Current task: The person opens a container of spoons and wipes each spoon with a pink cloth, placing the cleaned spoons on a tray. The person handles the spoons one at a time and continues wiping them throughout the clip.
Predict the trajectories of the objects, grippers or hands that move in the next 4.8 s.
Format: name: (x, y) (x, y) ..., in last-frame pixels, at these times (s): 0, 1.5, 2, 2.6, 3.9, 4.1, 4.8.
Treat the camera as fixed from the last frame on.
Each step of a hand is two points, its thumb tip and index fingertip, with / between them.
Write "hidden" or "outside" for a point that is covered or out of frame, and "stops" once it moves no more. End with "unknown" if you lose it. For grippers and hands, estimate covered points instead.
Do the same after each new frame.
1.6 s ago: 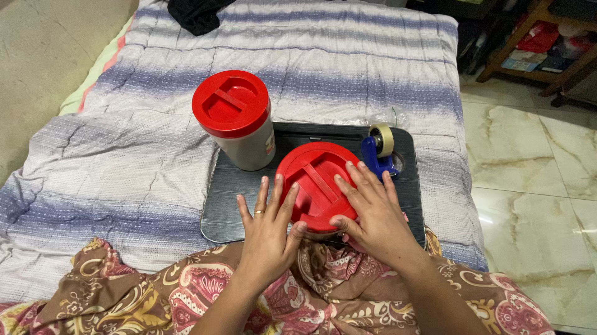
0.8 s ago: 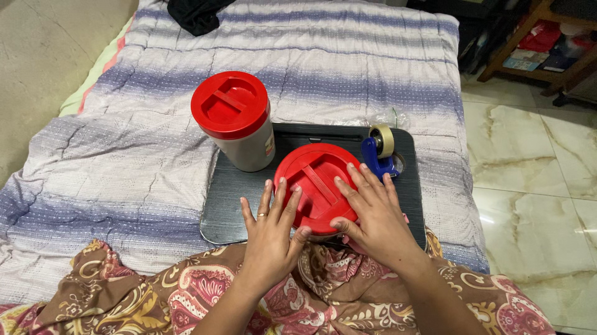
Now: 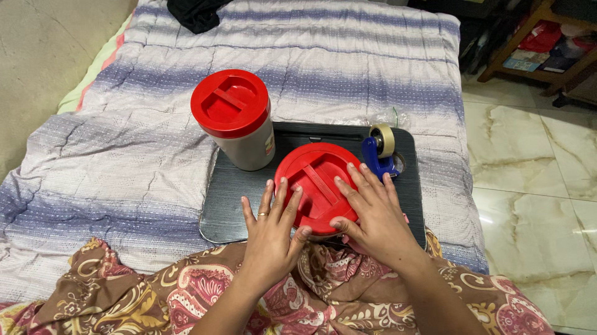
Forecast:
left hand: (310, 226)/(297, 189) (303, 239)/(282, 186) (270, 192)/(272, 176) (259, 189)/(272, 176) (290, 161)/(298, 145) (298, 149)/(308, 140) (281, 164)/(288, 150)
right hand: (331, 223)/(338, 178) (324, 198)/(324, 177) (327, 190)/(311, 176) (287, 224)/(293, 180) (324, 235)/(339, 218) (345, 213)/(357, 197) (346, 211)/(368, 175)

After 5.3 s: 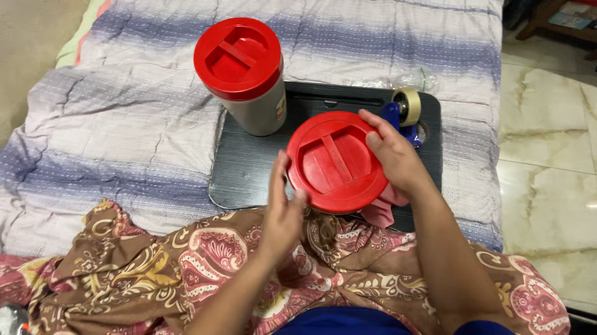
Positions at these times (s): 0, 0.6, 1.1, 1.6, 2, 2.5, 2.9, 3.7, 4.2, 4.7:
round red container lid: (338, 161) (338, 163) (339, 168) (337, 166) (340, 166) (334, 162) (341, 163) (348, 237) (353, 273) (388, 275)
pink cloth: (382, 205) (382, 205) (382, 205) (382, 205) (382, 205) (382, 205) (382, 205) (394, 208) (397, 209) (423, 314)
left hand: (303, 186)/(285, 153) (291, 122)/(302, 108) (310, 218)/(283, 179) (284, 134)/(296, 121) (327, 209)/(312, 170) (289, 160)/(279, 132) (305, 179)/(287, 142) (309, 250)/(289, 205) (321, 274)/(312, 240) (365, 281)/(356, 253)
right hand: (371, 137)/(364, 118) (367, 196)/(383, 162) (371, 138)/(358, 120) (379, 191)/(384, 166) (361, 152)/(364, 125) (358, 184)/(371, 149) (358, 175)/(367, 148) (409, 219)/(403, 193) (380, 225)/(384, 194) (417, 281)/(411, 265)

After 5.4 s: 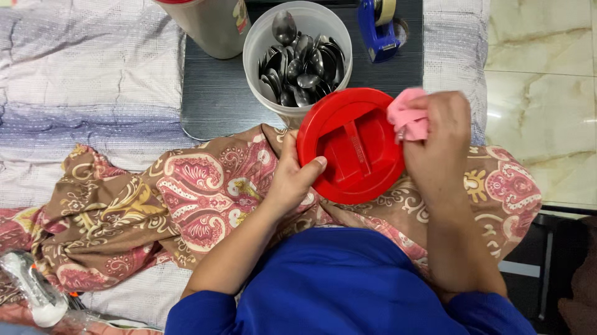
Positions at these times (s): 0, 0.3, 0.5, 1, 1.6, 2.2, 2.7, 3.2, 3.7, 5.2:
round red container lid: (353, 146) (361, 153) (359, 153) (350, 146) (326, 128) (324, 116) (316, 107) (324, 121) (316, 121) (324, 131)
pink cloth: (409, 114) (339, 123) (340, 125) (394, 105) (397, 125) (307, 161) (300, 164) (325, 124) (335, 120) (369, 111)
left hand: (324, 158)/(315, 135) (331, 166)/(321, 135) (338, 173)/(326, 133) (328, 161)/(319, 141) (286, 147)/(284, 138) (281, 161)/(281, 140) (264, 136)/(267, 124) (289, 150)/(285, 140) (276, 140)/(280, 132) (313, 161)/(302, 154)
right hand: (400, 125)/(404, 111) (337, 138)/(327, 123) (341, 126)/(320, 119) (379, 115)/(370, 104) (378, 126)/(380, 110) (317, 180)/(313, 165) (314, 186)/(299, 172) (317, 144)/(319, 144) (325, 144)/(323, 140) (350, 139)/(351, 127)

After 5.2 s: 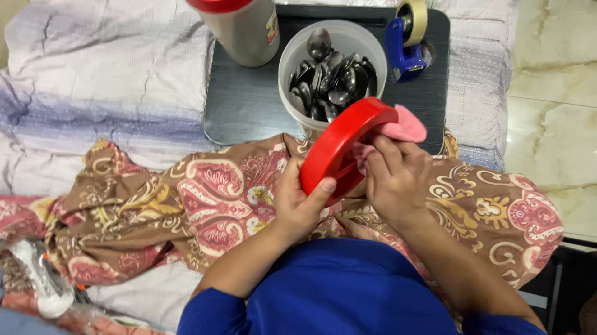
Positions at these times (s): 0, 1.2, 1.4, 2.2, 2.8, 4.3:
round red container lid: (345, 151) (354, 155) (362, 152) (337, 128) (354, 116) (212, 113)
pink cloth: (392, 133) (353, 164) (390, 156) (369, 176) (406, 171) (310, 146)
left hand: (332, 181)/(320, 172) (329, 163)/(323, 159) (328, 159)/(327, 149) (300, 156)/(297, 144) (303, 143)/(303, 137) (168, 106)/(175, 104)
right hand: (370, 159)/(372, 148) (359, 166)/(355, 156) (382, 160)/(374, 154) (360, 178)/(363, 172) (408, 169)/(402, 162) (320, 145)/(312, 123)

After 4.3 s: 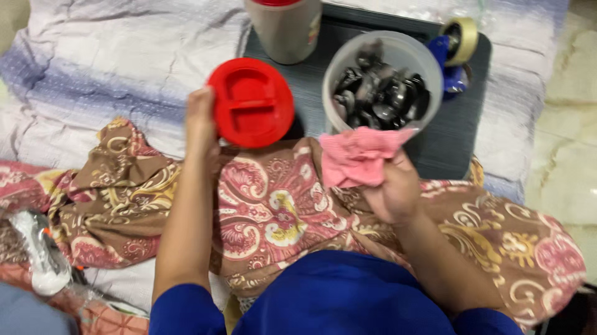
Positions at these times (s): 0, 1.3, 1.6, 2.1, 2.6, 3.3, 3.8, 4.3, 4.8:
round red container lid: (249, 102) (236, 101) stops
clear plastic container of spoons: (381, 88) (381, 88) (391, 82) (335, 62) (299, 58) stops
pink cloth: (359, 156) (375, 162) (402, 149) (363, 125) (335, 118) (379, 113) (380, 110) (438, 128) (515, 174)
metal spoon: hidden hidden hidden hidden hidden hidden hidden (438, 87) (449, 113)
left hand: (206, 89)/(211, 87) (306, 108)/(310, 123) (326, 95)/(331, 82) (278, 77)/(286, 67) (248, 73)/(249, 62) (326, 61)/(337, 46) outside (466, 100)/(461, 66) (470, 113)/(459, 114)
right hand: (370, 157)/(366, 133) (386, 160)/(390, 137) (419, 112)/(427, 93) (372, 94)/(373, 79) (339, 94)/(336, 81) (380, 91)/(386, 92) (393, 88)/(387, 81) (449, 113)/(453, 105) (515, 157)/(522, 157)

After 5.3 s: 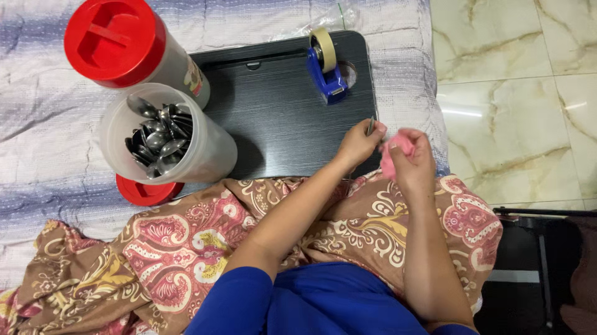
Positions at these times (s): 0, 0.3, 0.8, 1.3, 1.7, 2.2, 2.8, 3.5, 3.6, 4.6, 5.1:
pink cloth: (396, 154) (408, 148) (355, 149) (313, 153) (304, 131) (294, 165) (290, 175) (325, 148) (314, 152) (323, 166) (320, 169)
metal spoon: (370, 129) (362, 173) (336, 175) (304, 176) (293, 167) (285, 167) (261, 168) (280, 153) (287, 153) (314, 172) (307, 169)
left hand: (383, 129)/(381, 132) (373, 154)/(381, 131) (356, 175)/(351, 169) (305, 177)/(304, 162) (294, 175)/(296, 154) (305, 183)/(286, 150) (275, 166)/(277, 168) (283, 166)/(291, 166) (289, 169)/(298, 165) (303, 191)/(305, 200) (301, 190)/(302, 197)
right hand: (393, 150)/(405, 135) (413, 143)/(427, 137) (363, 150)/(376, 151) (311, 175)/(319, 174) (305, 133)/(314, 127) (302, 146)/(309, 146) (302, 152)/(308, 140) (350, 137)/(337, 124) (334, 146)/(316, 136) (334, 136)/(346, 118) (325, 138)/(329, 119)

